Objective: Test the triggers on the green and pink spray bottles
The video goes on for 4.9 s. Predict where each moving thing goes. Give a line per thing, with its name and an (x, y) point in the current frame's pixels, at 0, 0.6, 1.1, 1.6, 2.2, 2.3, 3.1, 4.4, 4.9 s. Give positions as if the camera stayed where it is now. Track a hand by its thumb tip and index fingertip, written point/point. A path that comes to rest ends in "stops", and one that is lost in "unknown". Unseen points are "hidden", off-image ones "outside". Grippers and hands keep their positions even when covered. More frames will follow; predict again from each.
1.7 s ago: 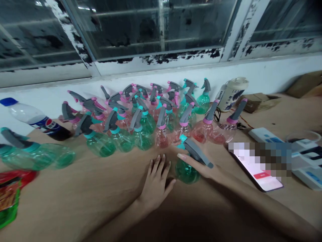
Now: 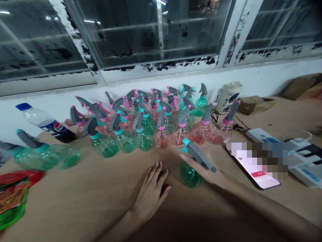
green spray bottle: (192, 169) (180, 181) (147, 196) (118, 204) (117, 210) (118, 210) (88, 182) (81, 148) (81, 148)
green spray bottle: (103, 143) (103, 143) (103, 143) (103, 143) (103, 143) (103, 143) (103, 143) (104, 146) (133, 154)
left hand: (169, 187)/(168, 171) (167, 204)/(166, 178) (157, 214)/(145, 184) (130, 213)/(119, 190) (135, 214)/(113, 195) (138, 212)/(113, 195) (97, 189)/(77, 183) (102, 146)/(92, 141) unknown
right hand: (183, 156)/(184, 156) (170, 169)/(170, 170) (132, 199)/(129, 175) (86, 228)/(96, 176) (91, 206)/(91, 198) (94, 202)/(95, 203) (100, 225)/(100, 177) (155, 212)/(152, 196) (169, 204)/(166, 185)

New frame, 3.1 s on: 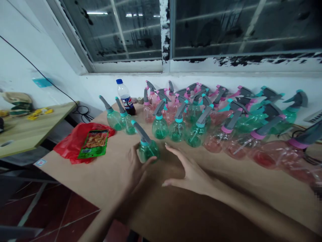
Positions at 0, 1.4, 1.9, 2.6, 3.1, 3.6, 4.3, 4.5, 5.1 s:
green spray bottle: (147, 147) (143, 119) stops
green spray bottle: (159, 125) (160, 124) (186, 140) (250, 180) (264, 182) (258, 179) (260, 179) stops
left hand: (153, 156)/(141, 144) (162, 123)/(153, 117) unknown
right hand: (165, 185)/(167, 148) (211, 204)/(207, 187) (232, 205)/(228, 186) (244, 165)/(249, 153) (259, 164)/(254, 159) (256, 162)/(246, 156) (259, 161)/(259, 164) (259, 161)/(257, 157) (259, 162)/(257, 159)

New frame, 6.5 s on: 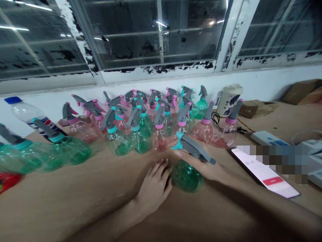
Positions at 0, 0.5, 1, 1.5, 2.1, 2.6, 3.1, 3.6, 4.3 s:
right hand: (177, 153)/(182, 155) (178, 153)/(179, 152) (178, 153)/(174, 146) (179, 153)/(185, 155) (179, 153)/(181, 151) (178, 154)/(178, 152) (178, 156)/(174, 146) (178, 155)/(185, 156) (178, 156)/(181, 156)

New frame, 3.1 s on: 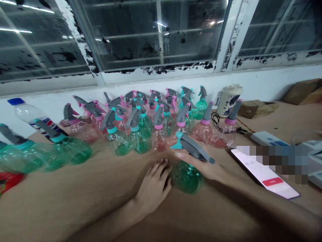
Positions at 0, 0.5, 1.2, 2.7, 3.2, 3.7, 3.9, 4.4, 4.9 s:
left hand: (168, 180)/(172, 168) (168, 179)/(172, 168) (168, 179)/(172, 167) (168, 180)/(172, 168) (169, 179)/(173, 167) (168, 179)/(172, 168) (170, 179)/(173, 168) (169, 180)/(172, 167) (178, 189)/(175, 168)
right hand: (176, 156)/(173, 146) (176, 156)/(183, 156) (176, 156)/(180, 156) (176, 157)/(171, 147) (176, 156)/(181, 155) (177, 154)/(178, 154) (177, 155)/(179, 154) (176, 156)/(176, 152) (175, 157)/(177, 152)

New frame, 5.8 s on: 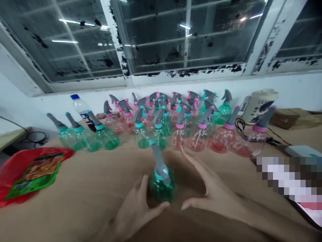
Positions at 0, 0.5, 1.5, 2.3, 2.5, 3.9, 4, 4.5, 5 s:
green spray bottle: (162, 180) (121, 150) (123, 134) stops
green spray bottle: (141, 134) (141, 134) (141, 134) (140, 148) (146, 162) (204, 170) stops
left hand: (163, 202)/(155, 176) (126, 160)/(116, 151) (129, 142)/(112, 129) (145, 149)/(130, 143) (152, 165)/(134, 153) (178, 171)/(181, 164) stops
right hand: (182, 204)/(184, 153) (177, 197)/(173, 183) (177, 198)/(173, 193) (176, 196)/(174, 190) (174, 195)/(173, 178) (196, 153)/(192, 148) (198, 154)/(193, 149) (196, 153)/(196, 152) (197, 154)/(192, 148)

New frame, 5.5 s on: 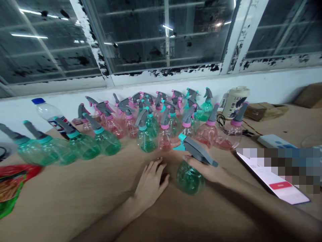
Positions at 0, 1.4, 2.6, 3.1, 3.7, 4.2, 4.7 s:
right hand: (185, 156)/(186, 157) (182, 154)/(182, 155) (183, 155)/(190, 159) (182, 154)/(190, 155) (184, 154)/(184, 154) (182, 153)/(186, 152) (182, 153)/(193, 156)

